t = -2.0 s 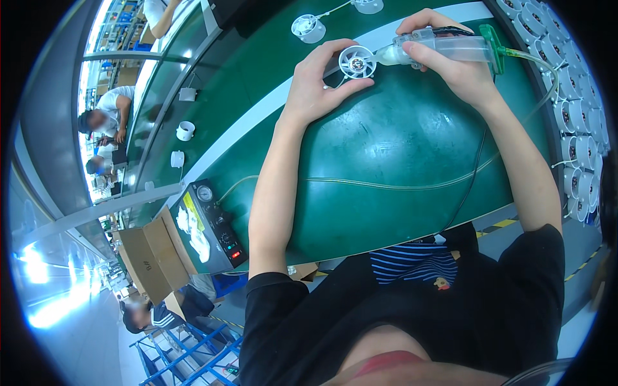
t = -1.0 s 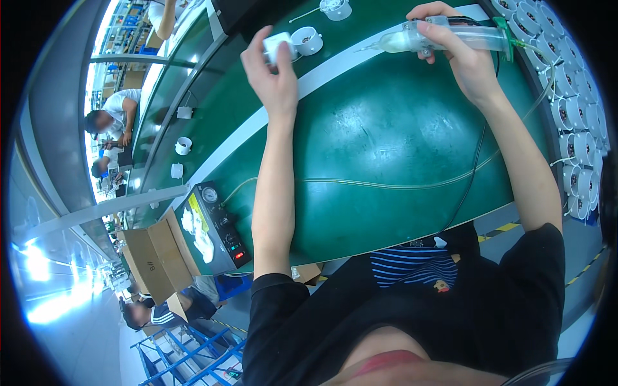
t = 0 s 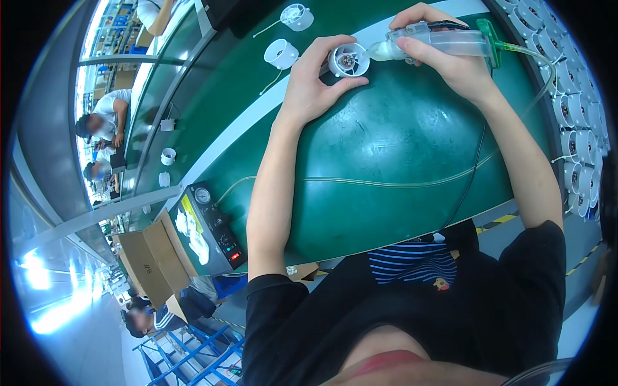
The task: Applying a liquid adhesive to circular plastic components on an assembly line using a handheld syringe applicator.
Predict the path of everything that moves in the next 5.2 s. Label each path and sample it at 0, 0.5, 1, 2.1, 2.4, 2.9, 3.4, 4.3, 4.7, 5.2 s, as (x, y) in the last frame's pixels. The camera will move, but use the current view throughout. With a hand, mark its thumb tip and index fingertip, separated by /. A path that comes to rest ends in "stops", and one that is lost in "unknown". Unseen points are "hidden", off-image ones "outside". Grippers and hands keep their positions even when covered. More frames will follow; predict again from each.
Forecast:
clear syringe applicator: (435, 44) (434, 43) (435, 38) (439, 38) (434, 40) (443, 33) (440, 35) (432, 41) (431, 42) (442, 30)
white circular plastic housing: (350, 61) (323, 46) (177, 130) stops
white circular plastic housing: (297, 17) (297, 17) (247, 36) (355, 53) (341, 45) (317, 33) (163, 128) stops
white circular plastic housing: hidden hidden hidden (383, 0) (383, 0) (383, 0) (326, 23) (346, 56) (314, 46) (281, 39)
left hand: (363, 83)/(351, 41) (340, 60)/(320, 31) (273, 52)/(250, 34) (351, 74)/(344, 35) unknown
right hand: (396, 42)/(395, 30) (396, 39)/(396, 27) (397, 35)/(395, 23) (400, 33)/(399, 23) (396, 36)/(394, 25) (403, 28)/(402, 17) (403, 26)/(401, 20) (392, 41)/(392, 27) (391, 40)/(391, 27) (410, 20)/(406, 12)

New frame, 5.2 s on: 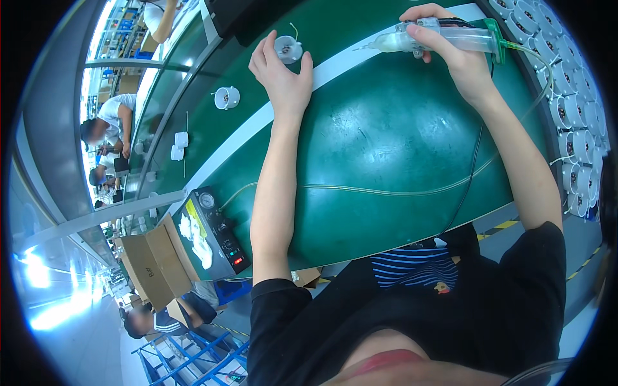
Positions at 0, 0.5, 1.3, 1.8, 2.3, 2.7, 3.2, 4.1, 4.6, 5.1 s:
clear syringe applicator: (440, 39) (441, 41) (440, 42) (437, 43) (437, 47) (434, 47) (441, 44) (433, 51) stops
white circular plastic housing: (287, 49) (166, 166) stops
white circular plastic housing: hidden outside outside outside outside (315, 14) (329, 47) (352, 67) (347, 63) (283, 52)
left hand: (308, 53)/(280, 34) (335, 66)/(338, 53) (336, 68)/(338, 55) (335, 67)/(336, 49) (337, 69)/(331, 36) (332, 63)/(305, 24) (335, 68)/(314, 38) (357, 88)/(348, 50) (351, 80)/(339, 45) (304, 57)/(284, 33)
right hand: (409, 30)/(406, 22) (411, 32)/(405, 28) (414, 33)/(406, 30) (411, 35)/(404, 30) (406, 40)/(401, 34) (404, 42)/(399, 35) (415, 34)/(405, 31) (393, 53)/(393, 39) (399, 53)/(394, 39) (404, 45)/(398, 33)

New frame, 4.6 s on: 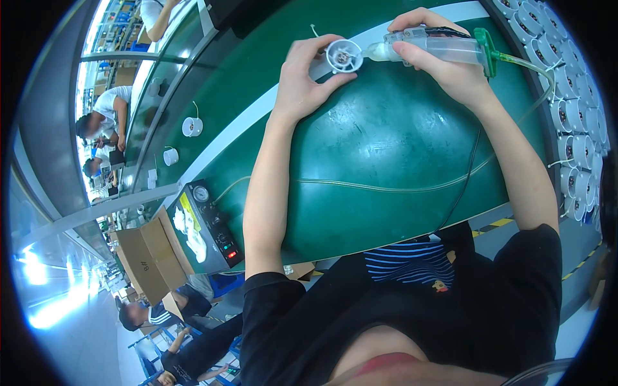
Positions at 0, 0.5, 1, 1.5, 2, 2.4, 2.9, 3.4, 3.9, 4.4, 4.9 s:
clear syringe applicator: (433, 48) (436, 45) (437, 45) (433, 46) (434, 45) (432, 49) (438, 43) (430, 48) (428, 51) (441, 36) (442, 33)
white circular plastic housing: (344, 57) (279, 46) (164, 170) stops
white circular plastic housing: hidden hidden hidden hidden hidden (312, 20) (317, 42) (345, 59) (341, 61) (297, 39) (212, 110)
left hand: (348, 74)/(337, 38) (300, 49)/(281, 25) (325, 57)/(323, 39) (323, 58)/(324, 39) (327, 58)/(318, 18) (327, 56)/(308, 21) (336, 61)/(306, 26) (356, 83)/(343, 45) (356, 83)/(344, 43) (319, 51)/(294, 26) (333, 60)/(331, 42)
right hand: (398, 47)/(393, 33) (403, 40)/(398, 27) (404, 41)/(398, 27) (400, 43)/(397, 31) (400, 42)/(396, 28) (400, 47)/(395, 33) (409, 35)/(401, 27) (396, 49)/(391, 34) (396, 54)/(391, 36) (412, 28)/(403, 23) (416, 22)/(406, 20)

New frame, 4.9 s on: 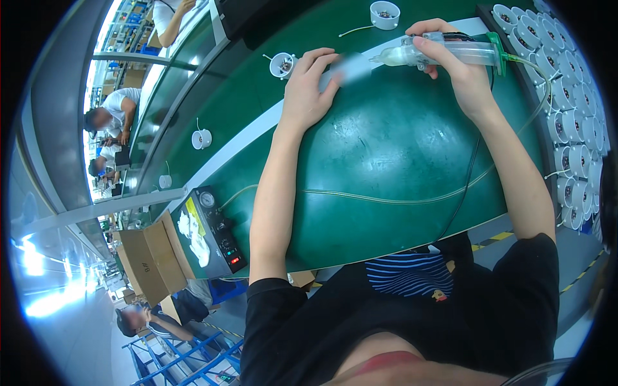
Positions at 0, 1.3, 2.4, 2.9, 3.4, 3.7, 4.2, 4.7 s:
clear syringe applicator: (443, 52) (439, 57) (443, 59) (429, 66) (428, 66) (430, 64) (436, 62) (436, 61)
white circular plastic housing: (384, 14) (384, 14) (339, 69) (352, 73) (355, 73) (348, 70) (281, 68) (281, 68)
left hand: (341, 76)/(340, 59) (348, 74)/(335, 40) (346, 81)/(333, 49) (353, 89)/(349, 52) (355, 90)/(351, 53) (348, 84)/(341, 53) (335, 74)/(333, 47) (339, 75)/(338, 57)
right hand: (419, 42)/(410, 40) (413, 48)/(406, 45) (420, 49)/(407, 41) (399, 66)/(394, 50) (399, 67)/(394, 51) (399, 64)/(395, 50) (405, 60)/(401, 50) (410, 58)/(407, 45)

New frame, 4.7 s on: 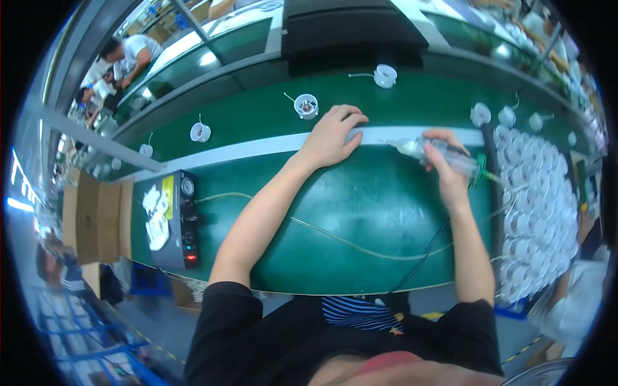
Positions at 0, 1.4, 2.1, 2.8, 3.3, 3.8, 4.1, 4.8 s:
clear syringe applicator: (440, 156) (435, 148) (438, 155) (443, 160) (456, 153) (450, 152) stops
white circular plastic housing: (385, 75) (346, 75) (367, 146) (356, 146) (234, 126) stops
white circular plastic housing: (480, 114) (480, 114) (480, 114) (480, 114) (480, 114) (480, 114) (480, 114) (341, 108)
left hand: (358, 136)/(365, 121) (353, 83)/(326, 63) (371, 160)/(384, 135) (374, 161)/(387, 135) (352, 122)/(360, 100) (360, 132)/(369, 107) (361, 137)/(370, 124) (352, 120)/(346, 94)
right hand: (424, 147)/(425, 137) (429, 137)/(422, 135) (432, 145)/(424, 136) (429, 153)/(430, 140) (454, 140)/(443, 133) (452, 139)/(438, 134) stops

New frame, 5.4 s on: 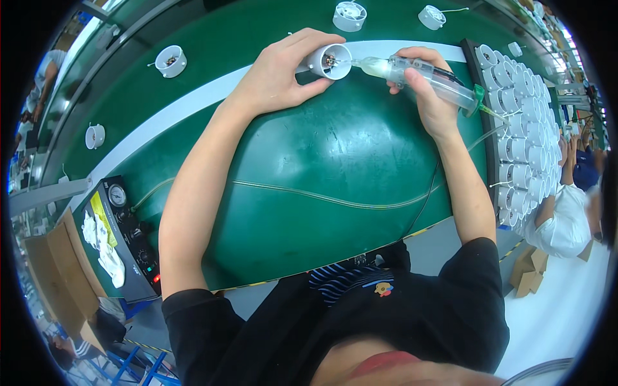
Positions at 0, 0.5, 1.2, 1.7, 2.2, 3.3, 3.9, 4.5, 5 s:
white circular plastic housing: (332, 61) (327, 62) (195, 31) stops
white circular plastic housing: (350, 16) (350, 16) (350, 16) (316, 34) (335, 66) (320, 48) (227, 28) stops
white circular plastic housing: (432, 17) (432, 17) (432, 17) (432, 17) (432, 17) (432, 17) (289, 19) (336, 55) (342, 64)
left hand: (325, 79)/(341, 46) (326, 79)/(339, 46) (299, 43)/(301, 6) (311, 53)/(310, 17) (335, 86)/(346, 49) (320, 63)/(323, 28) (295, 42)/outside (328, 74)/(338, 34) (333, 85)/(345, 48)
right hand: (405, 72)/(397, 54) (400, 74)/(396, 56) (417, 63)/(404, 53) (426, 62)/(410, 52) (423, 67)/(408, 54) (417, 67)/(408, 53) (416, 64)/(403, 54) (425, 65)/(410, 52) (414, 69)/(404, 54)

